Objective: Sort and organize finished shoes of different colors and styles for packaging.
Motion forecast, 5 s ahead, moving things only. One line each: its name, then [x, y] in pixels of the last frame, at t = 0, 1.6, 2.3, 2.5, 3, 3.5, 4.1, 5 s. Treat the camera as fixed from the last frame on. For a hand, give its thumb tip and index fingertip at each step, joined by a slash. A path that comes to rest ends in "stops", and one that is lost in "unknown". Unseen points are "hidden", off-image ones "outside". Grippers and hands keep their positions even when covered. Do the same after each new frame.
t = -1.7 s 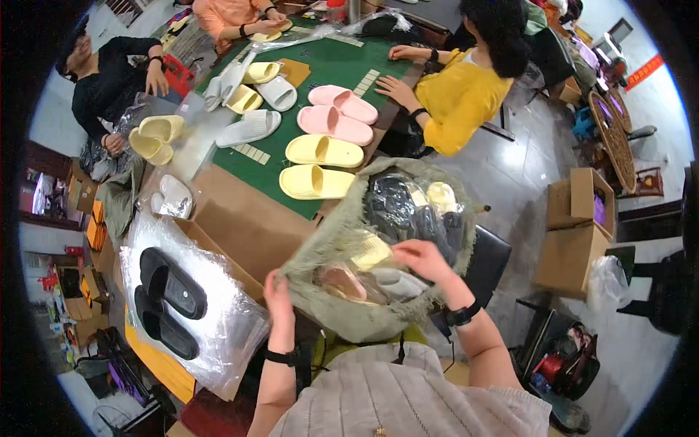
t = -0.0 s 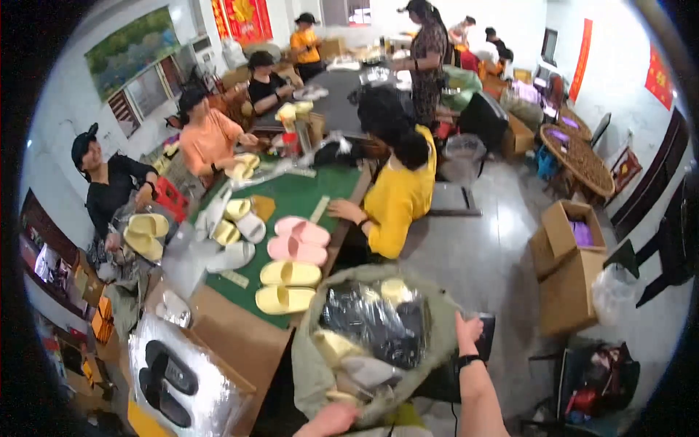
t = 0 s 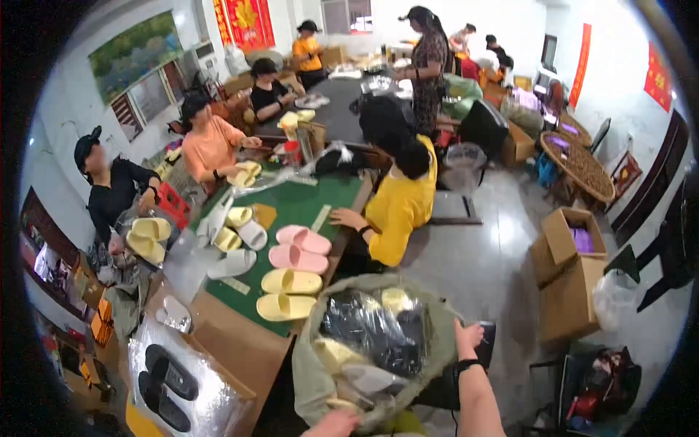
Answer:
green woven sack: [374, 352] [376, 339] [361, 346] [364, 346] [368, 351] [368, 358] [369, 349] [349, 364]
left hand: [354, 426]/[359, 420] [376, 427]/[376, 424] [372, 433]/[374, 431] [370, 433]/[372, 432] [365, 434]/[363, 433] outside [368, 417]/[349, 400] [327, 409]/[320, 393]
right hand: [455, 321]/[477, 325] [458, 293]/[456, 289] [427, 341]/[433, 342] [427, 345]/[432, 348] [440, 336]/[444, 338] [453, 315]/[454, 314] [459, 322]/[466, 303] [434, 400]/[432, 384]

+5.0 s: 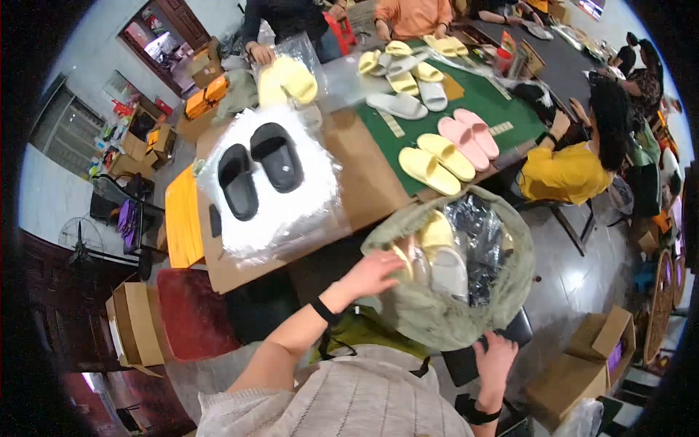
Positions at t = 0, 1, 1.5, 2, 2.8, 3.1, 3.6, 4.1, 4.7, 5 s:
pair of black slippers: [259, 168] [242, 167] [286, 159] [389, 194] [351, 226] [319, 230] [308, 221] [283, 169] [278, 174] [290, 173]
clear plastic bag: hidden hidden hidden [249, 172] [257, 173] [250, 173] [232, 176] [254, 178] [274, 188] [291, 185]
left hand: [397, 284]/[405, 264] [272, 239]/[256, 207] [271, 239]/[249, 210] [267, 215]/[256, 193] [269, 204]/[268, 198] [264, 200]/[266, 197] [267, 215]/[268, 208] [267, 240]/[269, 223] [260, 199]/[248, 182] [255, 199]/[245, 181]
right hand: [476, 346]/[487, 332] [227, 181]/[247, 153] [277, 154]/[289, 149] [388, 192]/[394, 189] [356, 231]/[361, 217] [326, 247]/[336, 244] [306, 225]/[319, 223] [282, 191]/[295, 166] [280, 183]/[306, 181] [288, 172]/[298, 171]

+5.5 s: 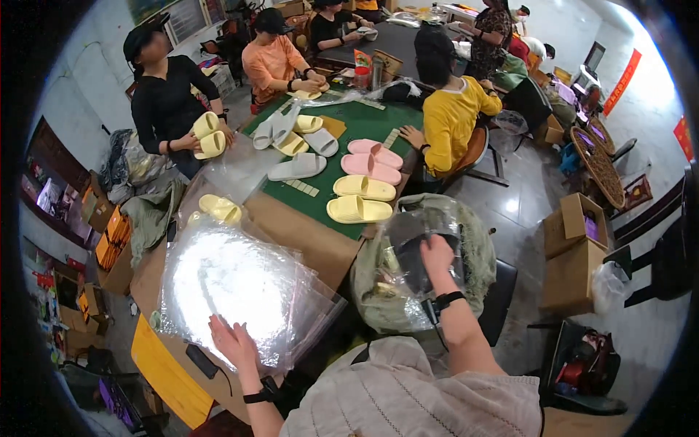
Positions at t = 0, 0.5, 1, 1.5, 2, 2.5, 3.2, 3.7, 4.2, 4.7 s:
pair of yellow slippers: [362, 199] [362, 199] [366, 200] [340, 235] [278, 253] [286, 291] [315, 296] [316, 295] [311, 310] [303, 331]
left hand: [235, 325]/[214, 315] [236, 327]/[217, 316] [239, 333]/[220, 325] [237, 331]/[220, 322] [255, 329]/[223, 315] [265, 328]/[226, 311] [267, 322]/[259, 314] [272, 327]/[267, 316] [280, 326]/[271, 315] [258, 314]/[257, 310]
right hand: [424, 241]/[431, 245] [411, 261]/[419, 260] [368, 207]/[372, 192] [340, 236]/[342, 233] [298, 254]/[299, 238] [288, 294]/[293, 286] [341, 283]/[333, 273] [334, 287]/[338, 277] [323, 307]/[325, 297] [311, 329]/[309, 319]

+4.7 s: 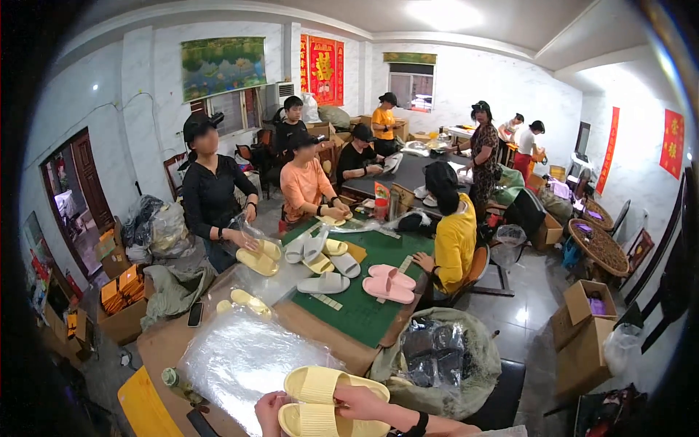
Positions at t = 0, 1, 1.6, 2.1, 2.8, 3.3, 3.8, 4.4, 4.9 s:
pair of yellow slippers: [333, 404] [334, 389] [369, 371] [380, 365] [338, 395] [290, 376] [279, 365] stops
clear plastic bag: [253, 369] [253, 378] [261, 376] [265, 375] [264, 374] [288, 379] [289, 370] [297, 374] [298, 375]
left hand: [281, 397]/[280, 394] [275, 392]/[275, 381] [294, 392]/[288, 383] [298, 398]/[293, 392] [293, 401]/[292, 396] [321, 410]/[321, 401] [303, 436]/[296, 415] unknown
right hand: [336, 409]/[335, 401] [334, 392]/[340, 387] [379, 370]/[382, 364] [391, 359]/[393, 356] [333, 399]/[339, 393] [291, 378]/[297, 371] [281, 388]/[281, 366] [282, 379]/[285, 357] [281, 379]/[284, 358]

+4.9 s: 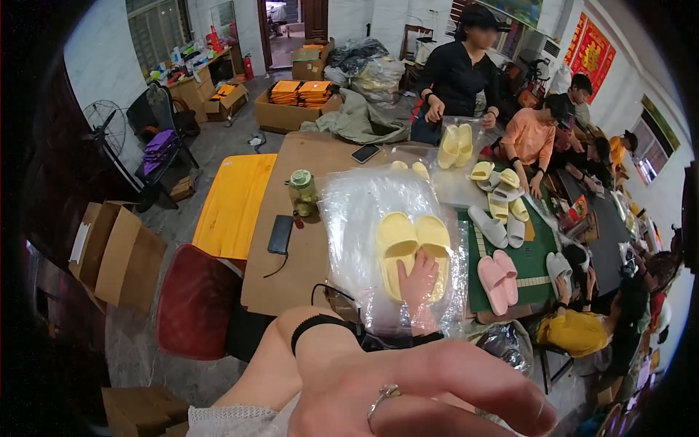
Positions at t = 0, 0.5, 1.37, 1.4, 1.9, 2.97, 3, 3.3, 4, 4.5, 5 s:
pair of yellow slippers: [414, 255] [413, 253] [416, 257] [416, 257] [411, 253] [483, 367] [482, 366] [483, 365] [493, 361] stops
clear plastic bag: [414, 271] [412, 272] [418, 276] [418, 276] [409, 269] [479, 370] [478, 369] [482, 368] [492, 367] stops
right hand: [400, 262]/[422, 249] [399, 262]/[422, 248] [427, 323]/[423, 319] [432, 304]/[430, 302] [410, 252]/[418, 257] [463, 364]/[472, 370] [461, 364]/[472, 369] [457, 364]/[470, 371] [452, 324]/[484, 280] [533, 381]/[547, 297] [522, 376]/[534, 306]

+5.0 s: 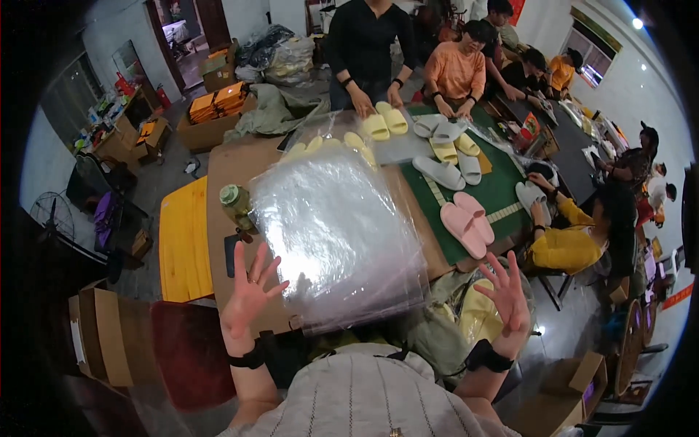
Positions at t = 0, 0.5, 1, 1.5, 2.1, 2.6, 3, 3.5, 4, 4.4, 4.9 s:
left hand: [233, 333]/[238, 240] [234, 332]/[246, 241] [231, 312]/[258, 244] [317, 284]/[304, 245] [343, 280]/[332, 253] [341, 279]/[330, 253] [339, 282]/[327, 257] [330, 279]/[318, 255] [349, 278]/[338, 252] [342, 278]/[331, 254] [329, 285]/[318, 259]
right hand: [518, 332]/[510, 249] [509, 324]/[500, 249] [490, 321]/[482, 255] [529, 243]/[530, 232] [380, 281]/[389, 260] [378, 280]/[388, 258] [375, 279]/[385, 256] [369, 278]/[378, 254] [387, 280]/[397, 255] [388, 281]/[395, 258] [458, 254]/[471, 247]

